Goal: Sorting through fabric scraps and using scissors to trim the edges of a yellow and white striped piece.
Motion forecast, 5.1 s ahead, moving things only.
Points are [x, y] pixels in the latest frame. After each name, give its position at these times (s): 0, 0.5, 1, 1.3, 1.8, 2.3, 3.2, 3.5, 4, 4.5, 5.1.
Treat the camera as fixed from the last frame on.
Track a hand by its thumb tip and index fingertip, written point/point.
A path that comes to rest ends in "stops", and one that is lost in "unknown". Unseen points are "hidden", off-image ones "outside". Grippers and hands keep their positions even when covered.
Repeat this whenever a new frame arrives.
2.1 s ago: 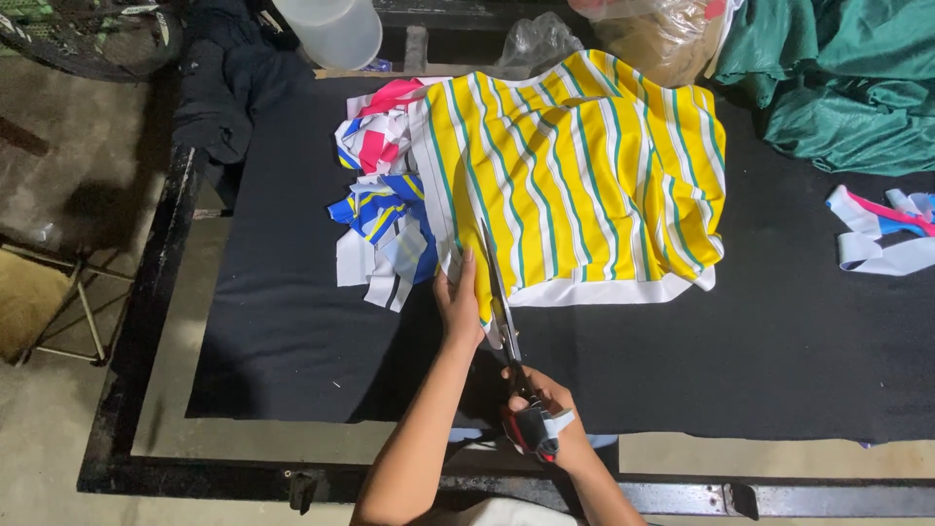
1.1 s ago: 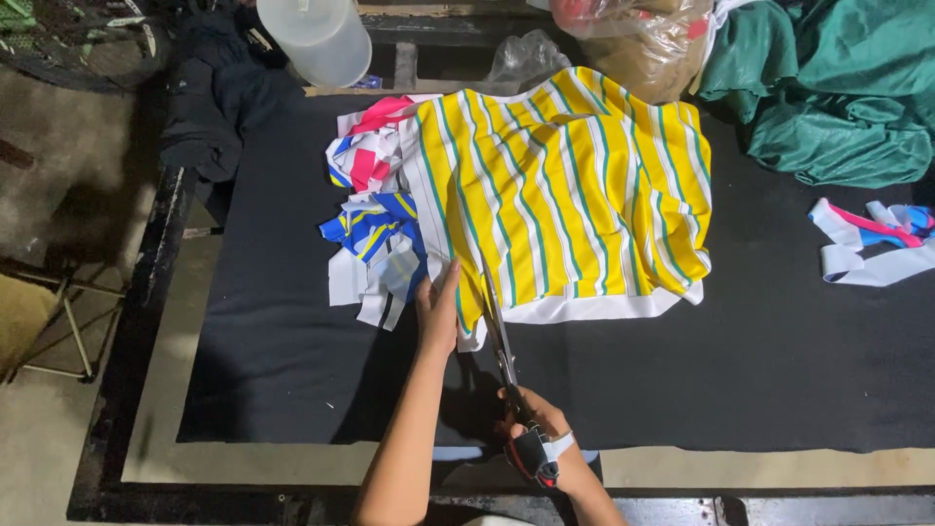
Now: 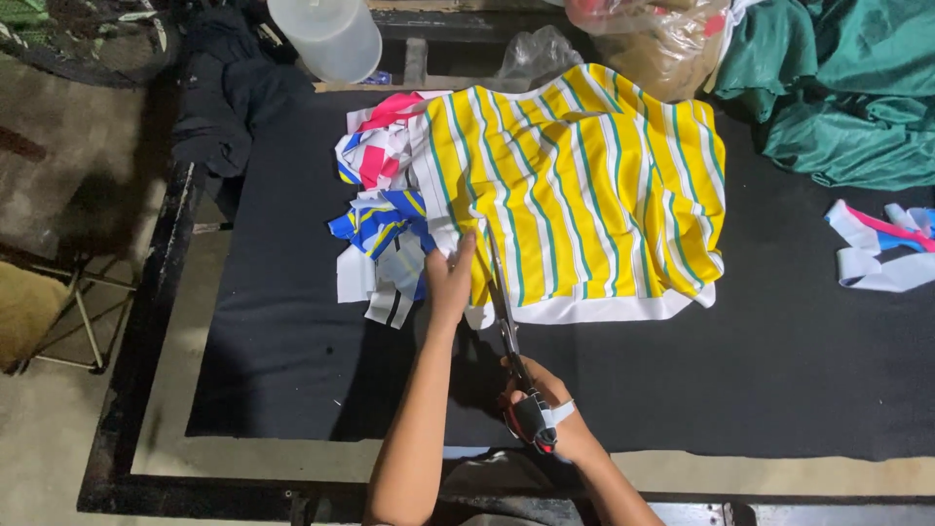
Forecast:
left hand: [472, 237]/[466, 238] [471, 238]/[460, 242] [473, 238]/[454, 243] [474, 239]/[462, 240] [473, 238]/[460, 239] [475, 235]/[461, 231] [466, 243]/[464, 248] [469, 244]/[464, 246] [471, 249]/[462, 247] [471, 250]/[465, 248] [452, 249]/[446, 230]

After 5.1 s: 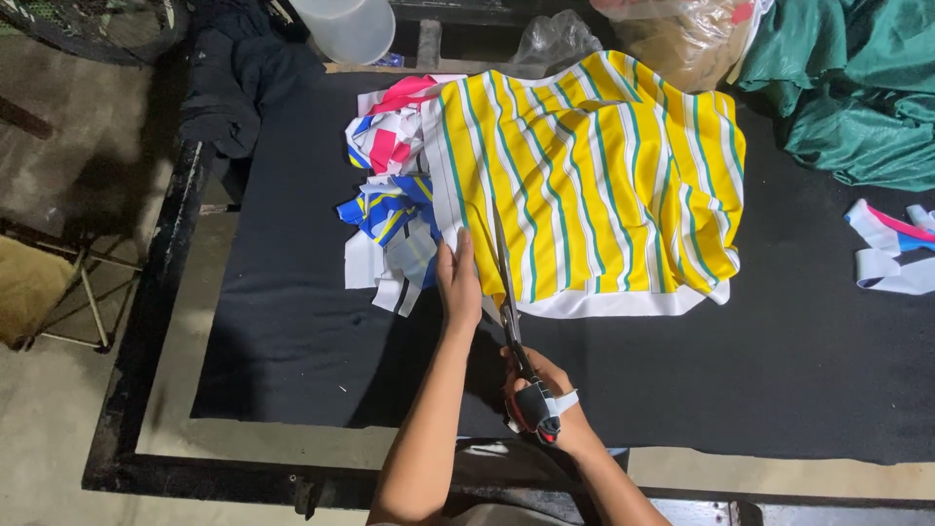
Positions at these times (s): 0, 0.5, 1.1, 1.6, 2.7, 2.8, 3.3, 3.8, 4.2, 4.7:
large black-handled scissors: [513, 324] [517, 323] [518, 325] [518, 324] [519, 325] [519, 325] [519, 325] [518, 321] [518, 323] [529, 389]
right hand: [515, 382]/[498, 360] [516, 382]/[502, 353] [516, 382]/[506, 357] [512, 380]/[506, 358] [511, 375]/[508, 357] [511, 374]/[509, 358] [516, 378]/[511, 359] [516, 374]/[510, 352] [518, 380]/[506, 358] [537, 438]/[521, 412]

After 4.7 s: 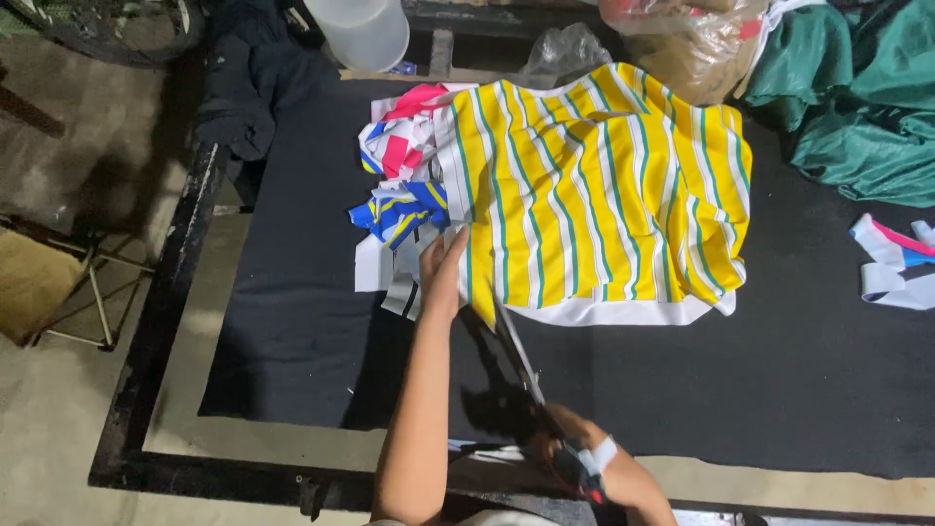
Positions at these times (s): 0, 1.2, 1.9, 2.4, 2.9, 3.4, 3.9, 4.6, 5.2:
large black-handled scissors: [535, 392] [534, 357] [525, 307] stops
left hand: [466, 230]/[456, 230] [477, 226]/[471, 226] [488, 230]/[484, 235] [490, 232]/[480, 238] [499, 243]/[477, 234] [500, 238]/[484, 231] [498, 237]/[481, 231] stops
right hand: [541, 441]/[526, 414] [541, 409]/[521, 385] [520, 350]/[509, 336] [516, 349]/[511, 342] [521, 362]/[516, 314] [521, 350]/[514, 324] [520, 353]/[524, 318] [517, 353]/[526, 320] [516, 345]/[530, 314]

